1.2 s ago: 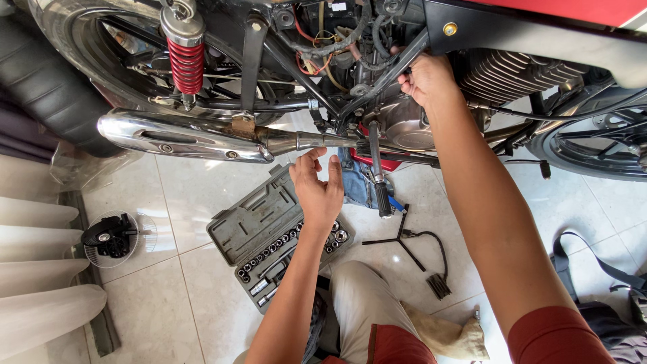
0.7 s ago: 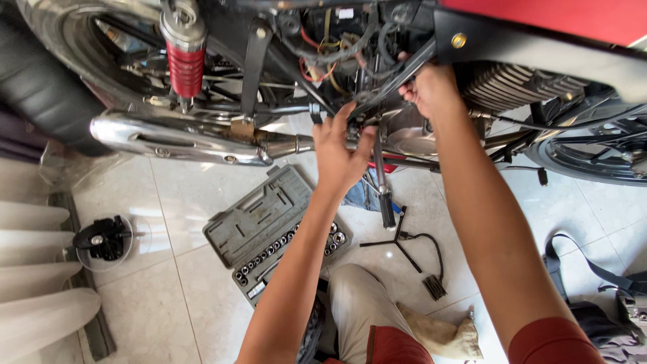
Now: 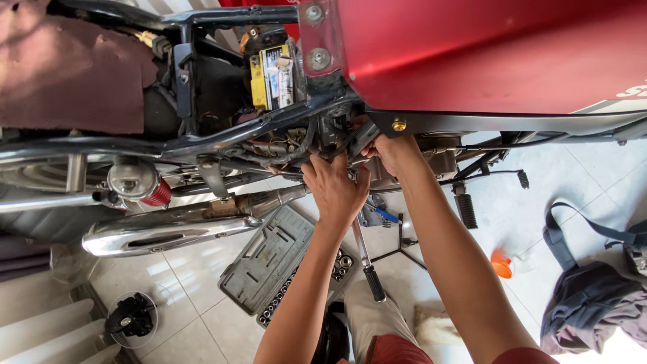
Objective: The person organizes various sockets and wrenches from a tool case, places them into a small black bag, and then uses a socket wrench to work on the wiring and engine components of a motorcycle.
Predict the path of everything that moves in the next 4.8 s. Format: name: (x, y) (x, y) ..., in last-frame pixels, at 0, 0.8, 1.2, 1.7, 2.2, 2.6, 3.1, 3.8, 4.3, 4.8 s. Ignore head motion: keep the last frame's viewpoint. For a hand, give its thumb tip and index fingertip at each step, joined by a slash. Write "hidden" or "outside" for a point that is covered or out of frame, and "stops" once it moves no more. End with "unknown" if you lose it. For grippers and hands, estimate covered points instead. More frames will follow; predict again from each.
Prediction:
small silver wrench: hidden hidden hidden hidden hidden hidden (330, 318) (333, 357) (350, 350) hidden
small metal bolt: hidden hidden hidden hidden hidden hidden hidden (430, 252) (433, 253) (403, 183)
left hand: (362, 168)/(344, 148) (359, 165)/(350, 156) (358, 165)/(350, 153) (358, 166)/(351, 152) (359, 176)/(328, 146) (343, 184)/(324, 160) (332, 314)/(316, 302) outside/(328, 360) (354, 329)/(336, 314) (349, 185)/(321, 166)
right hand: (364, 123)/(356, 125) (355, 129)/(356, 144) (354, 132)/(355, 141) (357, 128)/(358, 146) (361, 129)/(359, 137) (370, 110)/(369, 123) unknown

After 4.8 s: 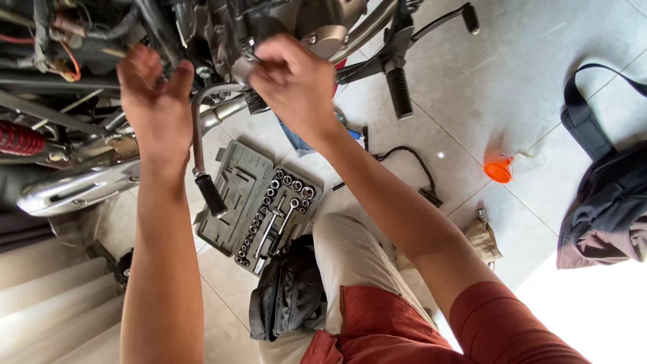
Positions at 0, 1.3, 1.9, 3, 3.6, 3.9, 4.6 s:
left hand: (183, 66)/(147, 45) (213, 33)/outside (242, 7)/outside outside outside outside outside
right hand: (257, 66)/(262, 56) outside outside outside outside outside outside

